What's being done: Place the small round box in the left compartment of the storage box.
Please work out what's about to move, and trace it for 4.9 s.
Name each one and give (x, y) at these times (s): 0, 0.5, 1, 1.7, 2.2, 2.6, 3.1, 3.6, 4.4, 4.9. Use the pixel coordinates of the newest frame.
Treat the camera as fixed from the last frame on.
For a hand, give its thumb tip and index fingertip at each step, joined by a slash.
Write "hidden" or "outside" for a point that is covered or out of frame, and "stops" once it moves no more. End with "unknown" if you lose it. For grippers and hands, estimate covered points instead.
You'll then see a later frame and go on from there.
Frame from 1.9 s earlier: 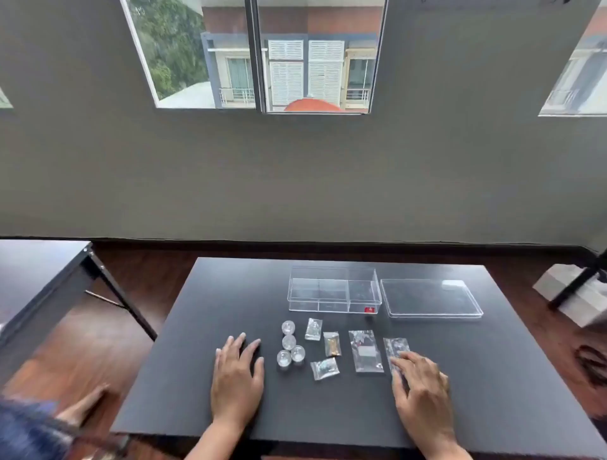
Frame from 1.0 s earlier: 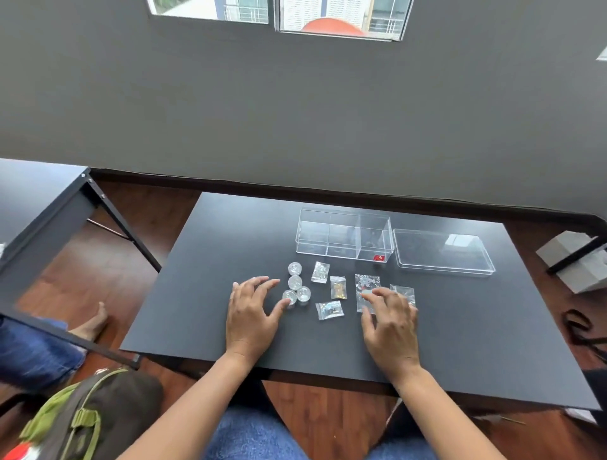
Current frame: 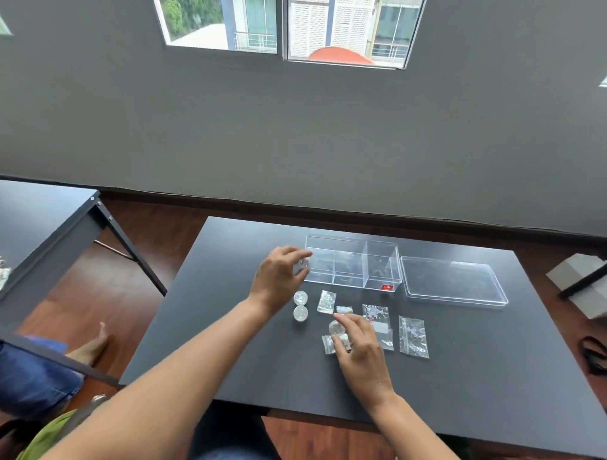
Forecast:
small round clear jar: (302, 265) (310, 266) (318, 266) stops
small round clear jar: (337, 328) (369, 333) (351, 255) (327, 258) stops
small round clear jar: (301, 299) (301, 299) (301, 299) (301, 299) (301, 299) (300, 296) (311, 282) (325, 265) (325, 277) (325, 277)
small round clear jar: (301, 313) (301, 313) (301, 313) (301, 313) (301, 313) (307, 315) (344, 308) (366, 313) (319, 251) (315, 254)
left hand: (306, 268)/(309, 252) (320, 258)/(320, 258) (303, 252)/(301, 243) (306, 253)/(305, 252) (296, 296)/(300, 285) (301, 295)/(306, 287) (316, 286)/(315, 278) (320, 264)/(334, 262) (304, 262)/(305, 257) (304, 263)/(305, 257)
right hand: (334, 337)/(332, 315) (366, 342)/(367, 321) (348, 258)/(349, 246) (328, 250)/(325, 246) (296, 317)/(309, 310) (301, 318)/(310, 312) (337, 315)/(344, 305) (358, 318)/(366, 308) (319, 249)/(320, 242) (317, 249)/(321, 243)

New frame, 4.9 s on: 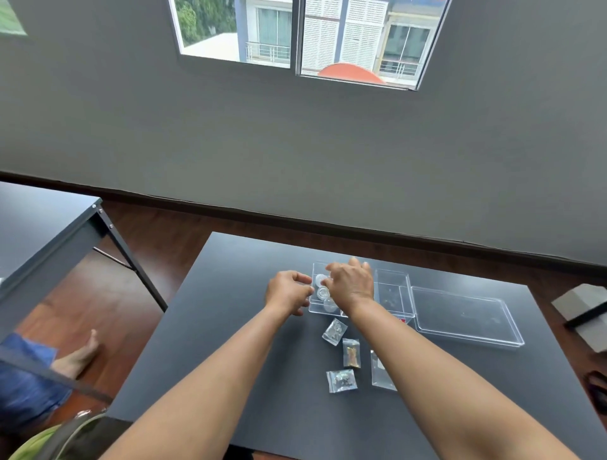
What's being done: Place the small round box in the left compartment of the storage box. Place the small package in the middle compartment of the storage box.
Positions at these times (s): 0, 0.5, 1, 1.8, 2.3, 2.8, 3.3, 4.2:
small packet of silver pieces: (335, 331) (335, 331) (337, 330) (309, 343) (312, 346) (330, 320) (355, 288) (350, 304)
small packet of gold pieces: (352, 353) (352, 353) (349, 353) (351, 385) (348, 385) (359, 366) (385, 354) (366, 291)
small packet of multicolored pieces: (341, 380) (341, 380) (341, 380) (341, 380) (333, 380) (357, 354) (384, 346) (365, 285)
left hand: (310, 289)/(311, 282) (303, 291)/(304, 298) (338, 335)/(325, 327) (305, 339)/(308, 328) (309, 343)/(308, 338) (322, 311)/(327, 312) (360, 284)/(364, 285) (311, 281)/(314, 273)
right hand: (324, 274)/(328, 268) (366, 320)/(361, 320) (351, 346)/(353, 339) (352, 374)/(334, 352) (350, 372)/(342, 366) (363, 366)/(362, 359) (389, 357)/(390, 356) (371, 287)/(373, 278)

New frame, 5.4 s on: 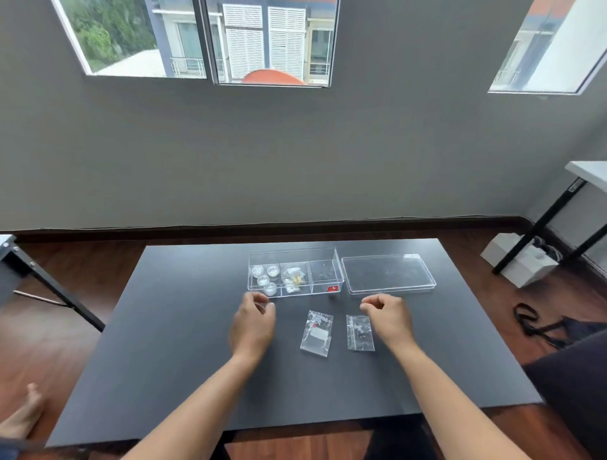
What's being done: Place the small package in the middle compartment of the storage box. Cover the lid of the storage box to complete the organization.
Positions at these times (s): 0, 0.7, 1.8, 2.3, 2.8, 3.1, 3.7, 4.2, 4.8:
zip bag with white label: (317, 333) (318, 334) (330, 267) (327, 272) (321, 275) stops
clear zip bag of small parts: (359, 333) (359, 334) (366, 325) (363, 326) (360, 280) (328, 264) (321, 270) stops
left hand: (271, 303)/(267, 302) (317, 341)/(306, 334) (328, 268)/(321, 264) (334, 260)/(323, 267) (281, 250)/(277, 238) (250, 271)/(251, 254) (243, 272)/(249, 251) (334, 264)/(345, 258) (372, 288)/(349, 265)
right hand: (361, 309)/(360, 308) (355, 328)/(363, 323) (379, 331)/(367, 323) (375, 330)/(367, 323) (364, 278)/(363, 276) (340, 256)/(329, 260) (339, 262)/(328, 252) (427, 269)/(419, 258) (424, 282)/(433, 270)

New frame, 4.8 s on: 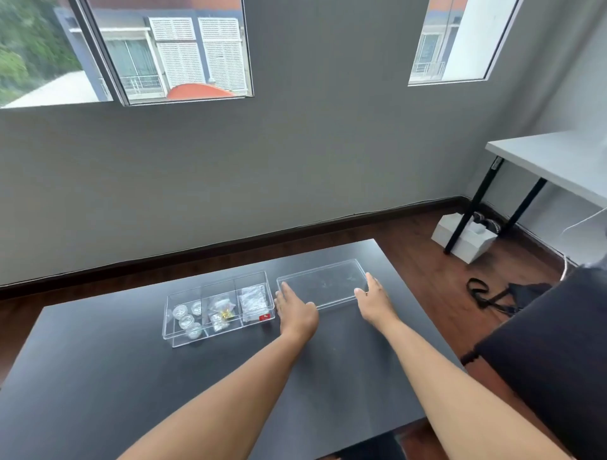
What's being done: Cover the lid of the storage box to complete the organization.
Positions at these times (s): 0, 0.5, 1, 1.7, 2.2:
clear plastic box lid: (324, 285) (315, 269) (220, 292) (213, 301) (216, 302)
left hand: (306, 308)/(281, 286) (274, 284)/(262, 259) (169, 310)/(166, 289) (168, 328)/(164, 301) (168, 322)/(166, 303)
right hand: (359, 289)/(369, 274) (358, 284)/(369, 268) (271, 301)/(274, 284) (264, 311)/(255, 307) (268, 302)/(262, 288)

